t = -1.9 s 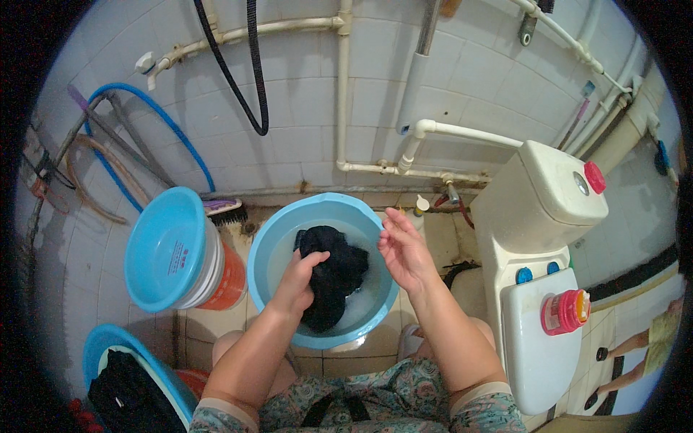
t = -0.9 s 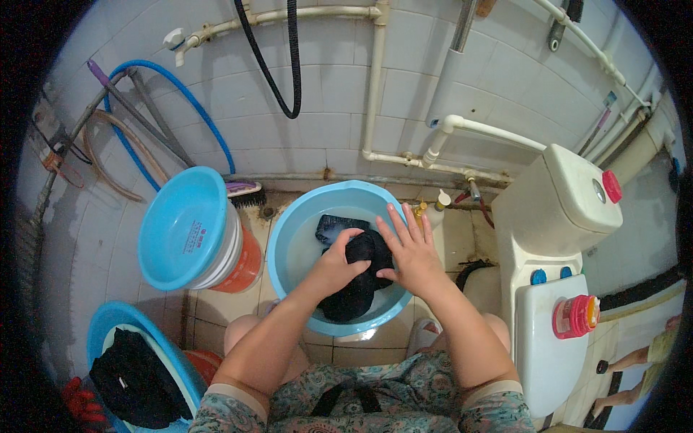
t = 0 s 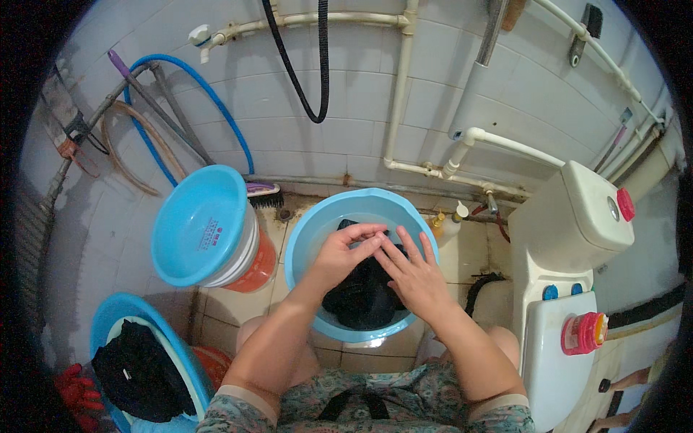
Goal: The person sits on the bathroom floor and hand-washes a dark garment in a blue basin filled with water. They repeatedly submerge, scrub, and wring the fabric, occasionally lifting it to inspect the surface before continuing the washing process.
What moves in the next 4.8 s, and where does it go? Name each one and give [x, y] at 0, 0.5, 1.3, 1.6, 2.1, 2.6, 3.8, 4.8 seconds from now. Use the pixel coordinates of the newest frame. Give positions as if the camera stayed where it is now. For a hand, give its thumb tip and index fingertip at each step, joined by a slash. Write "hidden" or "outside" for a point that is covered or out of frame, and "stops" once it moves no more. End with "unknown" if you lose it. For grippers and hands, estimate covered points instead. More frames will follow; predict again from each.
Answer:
left hand: [375, 238]/[382, 227] [377, 241]/[382, 219] [395, 272]/[419, 247] [397, 278]/[421, 249] [403, 282]/[417, 248] [388, 247]/[389, 228] [385, 250]/[386, 240] [379, 259]/[384, 240]
right hand: [396, 276]/[376, 248] [393, 270]/[386, 243] [428, 235]/[412, 233] [429, 237]/[413, 235] [425, 237]/[411, 236] [398, 253]/[396, 247] [435, 230]/[428, 231] [470, 219]/[424, 206]

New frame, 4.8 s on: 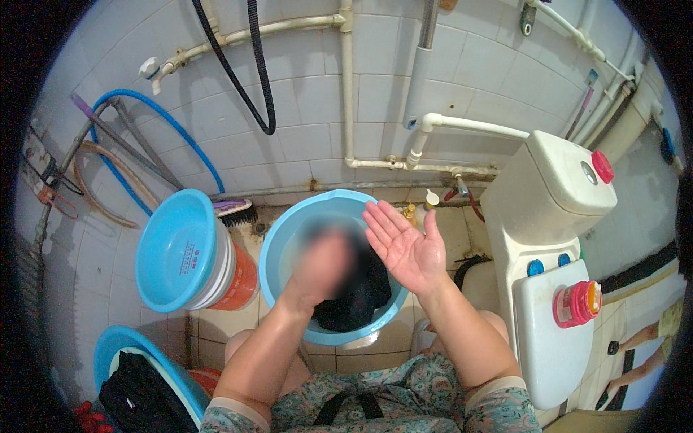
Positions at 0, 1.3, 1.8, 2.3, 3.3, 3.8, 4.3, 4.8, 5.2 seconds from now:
right hand: [433, 206]/[383, 201] [456, 209]/[404, 194] [425, 211]/[399, 215] [426, 211]/[421, 243] [429, 212]/[394, 206] [413, 221]/[365, 214] [371, 238]/[350, 221] [363, 263]/[348, 232] [355, 269]/[337, 235]

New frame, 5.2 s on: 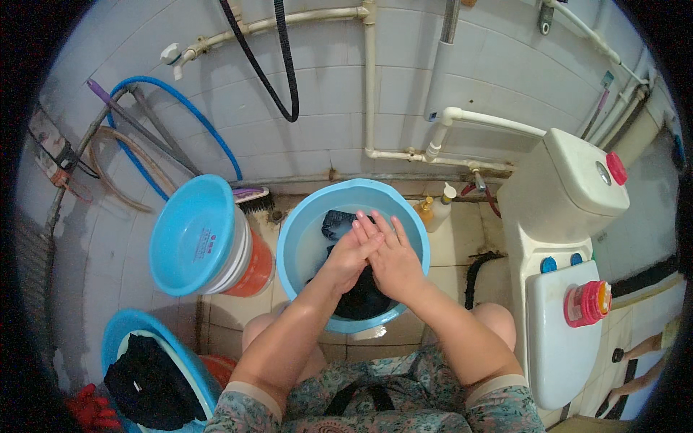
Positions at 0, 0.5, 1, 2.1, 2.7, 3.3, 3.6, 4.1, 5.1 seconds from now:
wet dark garment: [362, 296] [352, 264] [360, 252] [365, 256] [365, 250] [363, 268] [378, 288] [376, 273] [336, 223]
left hand: [378, 235]/[384, 222] [384, 294]/[391, 259] [343, 246]/[350, 222] [373, 276]/[355, 242] [354, 270]/[344, 264] [337, 218]/[352, 227] [383, 220]/[377, 241] [370, 258]/[365, 222] [353, 238]/[320, 178]
right hand: [372, 257]/[357, 222] [415, 240]/[416, 204] [380, 260]/[395, 201] [421, 240]/[423, 218] [411, 263]/[413, 247] [384, 278]/[394, 218] [388, 289]/[399, 216] [391, 264]/[402, 223] [378, 128]/[372, 84]

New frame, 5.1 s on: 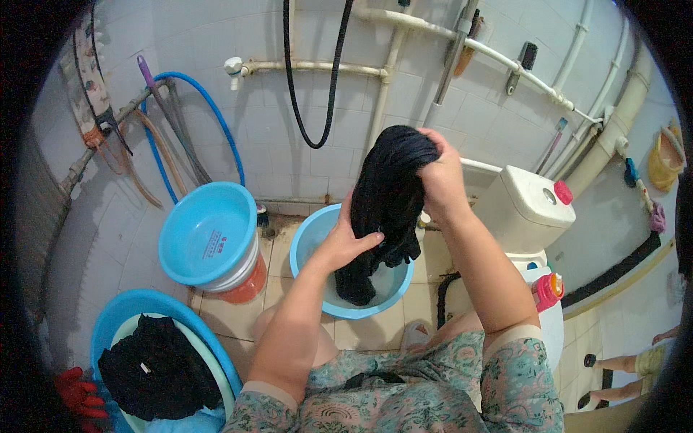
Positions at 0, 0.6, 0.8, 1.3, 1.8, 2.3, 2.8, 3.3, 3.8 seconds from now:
wet dark garment: [384, 206] [360, 250] [365, 250] [348, 263] [345, 272] [371, 268] [385, 238] [370, 259] [379, 259]
left hand: [374, 230]/[353, 188] [351, 234]/[352, 204] [356, 229]/[349, 203] [328, 209]/[320, 198] [325, 217]/[323, 210] [333, 219]/[331, 211] [370, 234]/[350, 193] [365, 242]/[365, 226] [348, 221]/[345, 206]
right hand: [409, 157]/[407, 133] [360, 248]/[370, 195] [387, 233]/[383, 194] [364, 267]/[350, 245] [355, 267]/[356, 259] [396, 266]/[392, 243] [413, 221]/[401, 181] [374, 257]/[388, 224] [388, 232]/[394, 209]

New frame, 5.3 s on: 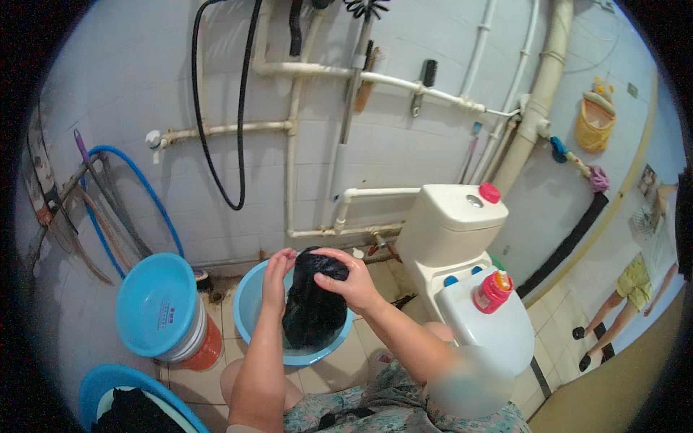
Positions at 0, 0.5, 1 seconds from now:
wet dark garment: [315, 300] [321, 283] [303, 289]
left hand: [282, 257]/[289, 250] [348, 285]/[305, 251] [303, 274]/[309, 269]
right hand: [316, 278]/[315, 256] [312, 215]/[311, 218] [316, 222]/[301, 227]

